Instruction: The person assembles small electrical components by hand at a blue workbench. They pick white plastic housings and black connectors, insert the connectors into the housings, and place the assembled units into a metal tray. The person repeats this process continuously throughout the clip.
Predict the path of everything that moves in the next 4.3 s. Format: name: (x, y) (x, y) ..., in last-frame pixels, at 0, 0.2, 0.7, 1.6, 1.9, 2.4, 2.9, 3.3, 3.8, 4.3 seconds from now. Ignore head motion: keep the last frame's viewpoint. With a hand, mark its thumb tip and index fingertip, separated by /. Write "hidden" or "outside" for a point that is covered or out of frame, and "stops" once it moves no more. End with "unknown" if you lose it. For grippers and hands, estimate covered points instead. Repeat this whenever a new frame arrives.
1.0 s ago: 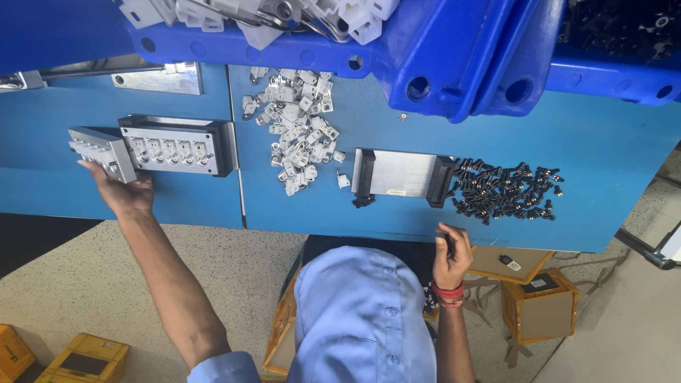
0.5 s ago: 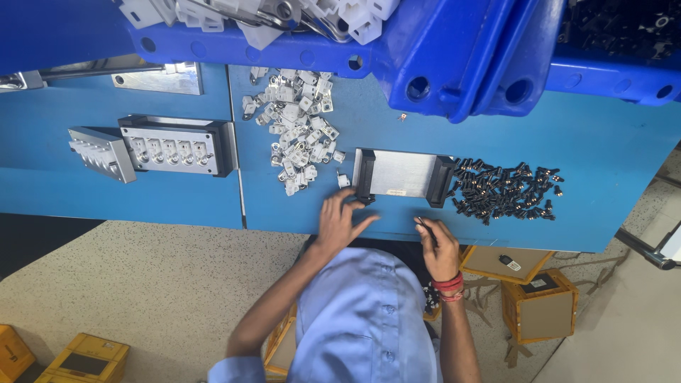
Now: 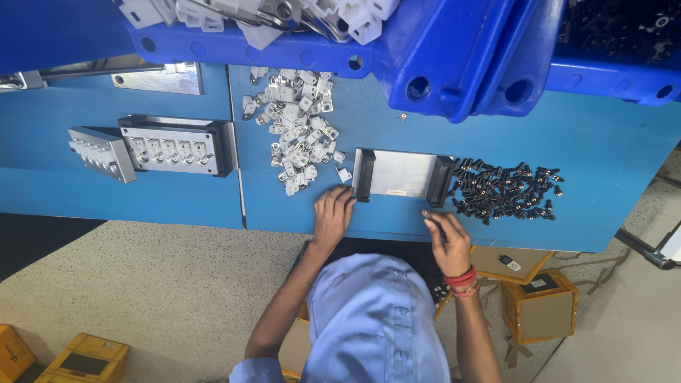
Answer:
small black connector: hidden hidden hidden hidden (367, 216) (366, 216) (389, 246) hidden hidden hidden
tiny metal insert: (403, 116) (403, 116) (403, 116) (403, 116) (403, 116) (403, 116) (403, 116) (403, 116) (402, 116) (370, 242)
left hand: (356, 204)/(349, 192) (358, 212)/(351, 198) (352, 211)/(350, 204) (354, 209)/(343, 208) (318, 201)/(327, 209) (373, 220)/(358, 215) (386, 246)/(389, 243) (392, 241)/(391, 240) (367, 244)/(371, 237) (364, 241)/(371, 237)
right hand: (427, 219)/(426, 209) (416, 178)/(416, 169) (397, 140)/(406, 130) (400, 227)/(401, 220) (396, 221)/(397, 214) (404, 227)/(404, 221) (401, 251)/(398, 244) (396, 243)/(400, 228) (402, 132)/(412, 117) (377, 240)/(377, 231)

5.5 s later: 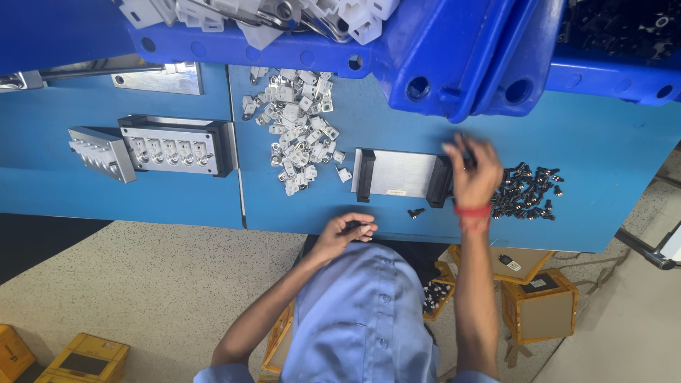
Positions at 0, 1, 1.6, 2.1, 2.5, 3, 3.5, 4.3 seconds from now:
left hand: (366, 227)/(373, 222) (395, 255)/(392, 249) (388, 228)/(400, 222) (372, 223)/(382, 216) (389, 240)/(398, 223) (399, 268)/(408, 245) (367, 230)/(374, 221) (363, 235)/(372, 233)
right hand: (446, 149)/(456, 142) (398, 258)/(399, 246) (450, 201)/(456, 195) (456, 113)/(460, 109) (395, 249)/(397, 243) (399, 271)/(401, 256) (409, 206)/(411, 199) (385, 230)/(389, 225)

